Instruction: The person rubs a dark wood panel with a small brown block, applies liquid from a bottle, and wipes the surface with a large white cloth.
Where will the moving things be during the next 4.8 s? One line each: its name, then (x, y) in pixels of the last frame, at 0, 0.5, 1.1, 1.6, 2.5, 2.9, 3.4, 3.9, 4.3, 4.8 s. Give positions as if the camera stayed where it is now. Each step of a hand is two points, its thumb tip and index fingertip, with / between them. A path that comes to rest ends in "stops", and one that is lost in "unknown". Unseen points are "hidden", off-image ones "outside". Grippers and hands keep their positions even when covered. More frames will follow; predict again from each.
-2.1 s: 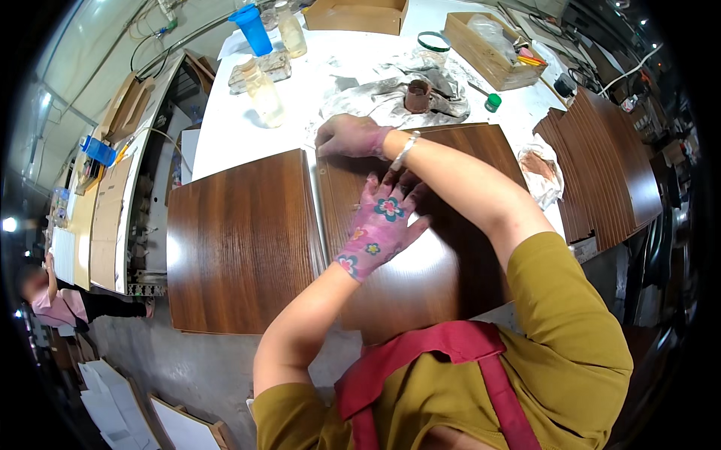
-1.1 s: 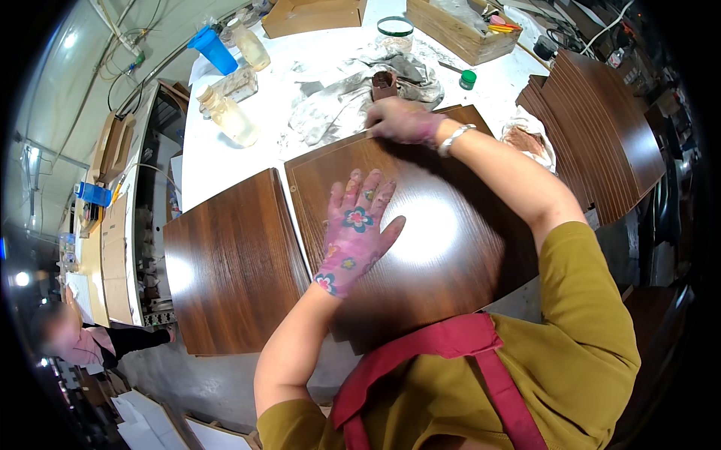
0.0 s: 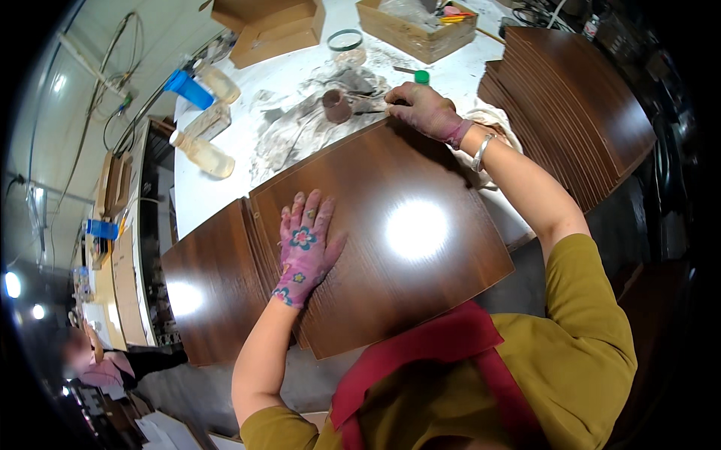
small brown block: (390, 108) (303, 163) (411, 108) (444, 113) (415, 111) (453, 173) (417, 112) hidden hidden hidden
dark wood panel: (377, 227) (361, 236) (370, 230) (386, 218) (395, 219) (397, 220) (402, 223) stops
left hand: (339, 234)/(328, 200) (351, 232)/(335, 199) (350, 230)/(337, 197) (411, 198)/(407, 166) (404, 199)/(402, 167) (399, 202)/(398, 170) stops
right hand: (390, 109)/(391, 103) (305, 167)/(306, 162) (414, 107)/(414, 105) (454, 114)/(442, 113) (419, 117)/(415, 113) (456, 175)/(453, 169) (422, 116)/(419, 114) (442, 161)/(440, 163) (461, 185)/(460, 184) (426, 143)/(425, 146)

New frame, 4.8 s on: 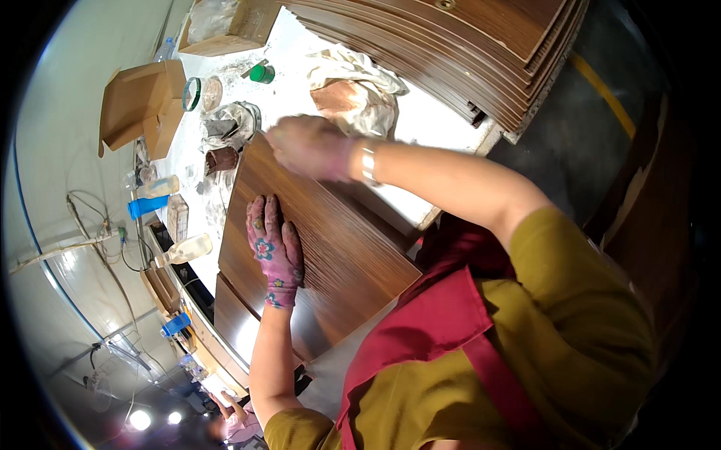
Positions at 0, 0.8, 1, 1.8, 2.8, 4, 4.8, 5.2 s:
small brown block: hidden (421, 245) (435, 241) (410, 266) (326, 347) (347, 286) hidden hidden
dark wood panel: (306, 245) (312, 248) (313, 250) (307, 258) (299, 274) (295, 256) (279, 264) (285, 268)
left hand: (288, 224)/(272, 198) (287, 213)/(272, 191) (288, 217)/(273, 195) (298, 272)/(286, 254) (302, 272)/(285, 252) (305, 266)/(288, 248) (337, 267)/(297, 261) (334, 275)/(299, 259)
right hand: (282, 152)/(288, 150) (438, 248)/(434, 244) (439, 247)/(432, 229) (412, 277)/(409, 271) (336, 350)/(325, 348) (350, 292)/(336, 271) (291, 346)/(289, 340) (260, 313)/(256, 307)

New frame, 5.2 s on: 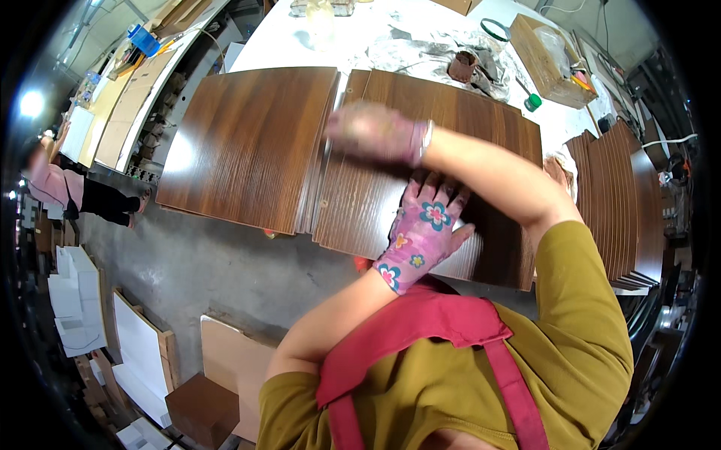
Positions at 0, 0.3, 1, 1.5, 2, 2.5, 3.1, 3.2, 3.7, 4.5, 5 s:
small brown block: hidden hidden hidden hidden (542, 142) hidden hidden hidden (279, 150) (450, 131) (518, 120)
dark wood panel: (434, 169) (431, 170) (429, 166) (446, 167) (452, 176) (443, 176) (380, 170) (308, 162) (226, 152) (250, 143) (253, 108)
left hand: (469, 227)/(463, 185) (466, 226)/(460, 183) (464, 229)/(456, 183) (458, 239)/(447, 200) (399, 221)/(390, 182) (354, 268)/(330, 242) (278, 234)/(273, 210) (200, 232)/(201, 211) (152, 196)/(148, 186) (175, 145)/(168, 127) (409, 65)/(415, 56)
right hand: (336, 147)/(338, 139) (349, 110)/(346, 106) (359, 95)/(354, 89) (339, 170)/(340, 165) (544, 148)/(534, 135) (541, 194)/(534, 187) (524, 185)/(516, 170) (442, 166)/(432, 154) (278, 158)/(282, 149) (458, 132)/(447, 124) (528, 125)/(517, 116)

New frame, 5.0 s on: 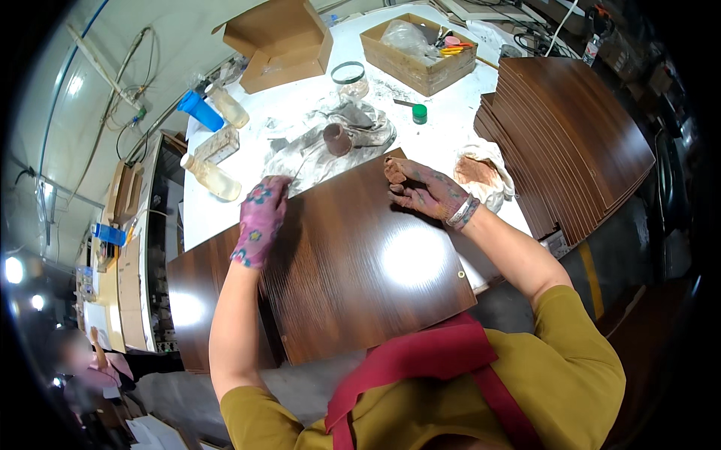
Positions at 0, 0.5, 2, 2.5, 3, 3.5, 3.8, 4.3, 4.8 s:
small brown block: (393, 171) (396, 169) (382, 148) (358, 134) (346, 127) (333, 130) (340, 122) stops
left hand: (283, 193)/(283, 180) (341, 144)/(339, 132) (316, 139)/(313, 128) (331, 139)/(329, 138) (305, 134)/(309, 139) (304, 135)/(306, 140) (311, 135)/(312, 143) (321, 138)/(318, 143) (307, 143)/(311, 142)
right hand: (404, 167)/(392, 165) (412, 166)/(395, 165) (390, 144)/(382, 147) (359, 131)/(358, 135) (345, 124)/(347, 123) (332, 127)/(337, 126) (339, 118)/(340, 121) (341, 119)/(342, 120) (344, 123)/(342, 122)

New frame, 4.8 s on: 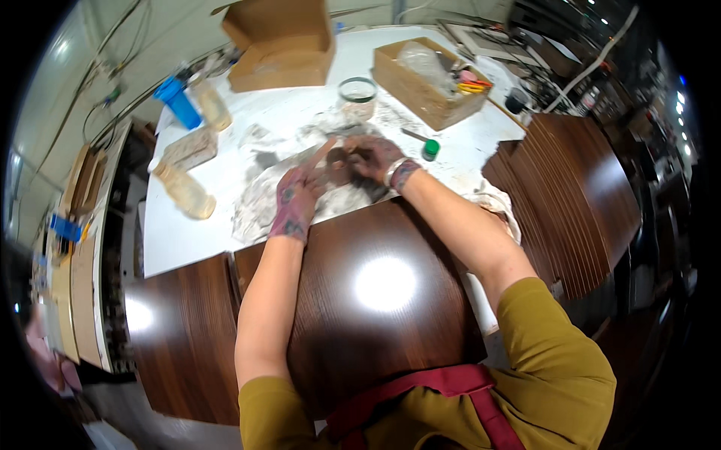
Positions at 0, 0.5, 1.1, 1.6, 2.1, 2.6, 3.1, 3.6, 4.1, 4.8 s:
small brown block: (349, 145) (342, 148) (338, 146) (328, 142) (370, 141) (368, 152) (369, 159) (240, 234) (237, 245) (308, 219)
dark wood panel: (363, 298) (363, 298) (363, 298) (363, 298) (363, 298) (363, 298) (363, 298) (345, 314) stops
left hand: (300, 167)/(304, 166) (308, 172)/(314, 171) (303, 167)/(307, 172) (317, 167)/(318, 174) (318, 164)/(310, 165) (335, 180)/(330, 174) (301, 201)/(295, 182) (321, 305)/(318, 284) (325, 303)/(319, 283) (315, 305)/(314, 286)
right hand: (348, 151)/(345, 148) (353, 145)/(347, 143) (339, 144)/(340, 139) (330, 142)/(331, 139) (380, 134)/(369, 133) (378, 149)/(368, 147) (379, 161)/(367, 150) (241, 239)/(243, 227) (239, 250)/(242, 238) (312, 225)/(311, 212)

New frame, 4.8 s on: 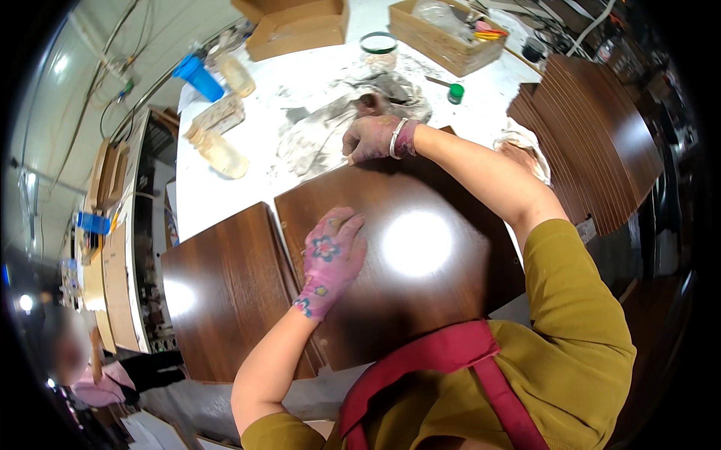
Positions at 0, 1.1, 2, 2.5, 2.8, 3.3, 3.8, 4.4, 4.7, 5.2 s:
small brown block: (349, 159) (444, 124) (528, 302) (493, 308) (515, 294) (342, 362) (460, 312) (417, 250) (310, 362) (315, 361)
dark wood panel: (394, 250) (405, 242) (405, 241) (399, 249) (399, 248) (400, 254) (393, 246) (393, 246) (390, 228) (387, 230)
left hand: (360, 240)/(359, 220) (342, 244)/(346, 220) (344, 231)/(347, 210) (346, 226)/(346, 207) (350, 224)/(349, 204) (358, 225)/(353, 205) (285, 246)/(279, 220) (392, 295)/(384, 269) (437, 304)/(422, 289) (437, 317)/(435, 301)
right hand: (353, 164)/(351, 153) (447, 129)/(443, 123) (533, 305)/(532, 299) (498, 309)/(503, 305) (509, 299)/(516, 295) (347, 365)/(349, 361) (459, 318)/(461, 307) (421, 258)/(412, 245) (325, 357)/(316, 352) (331, 360)/(327, 354)

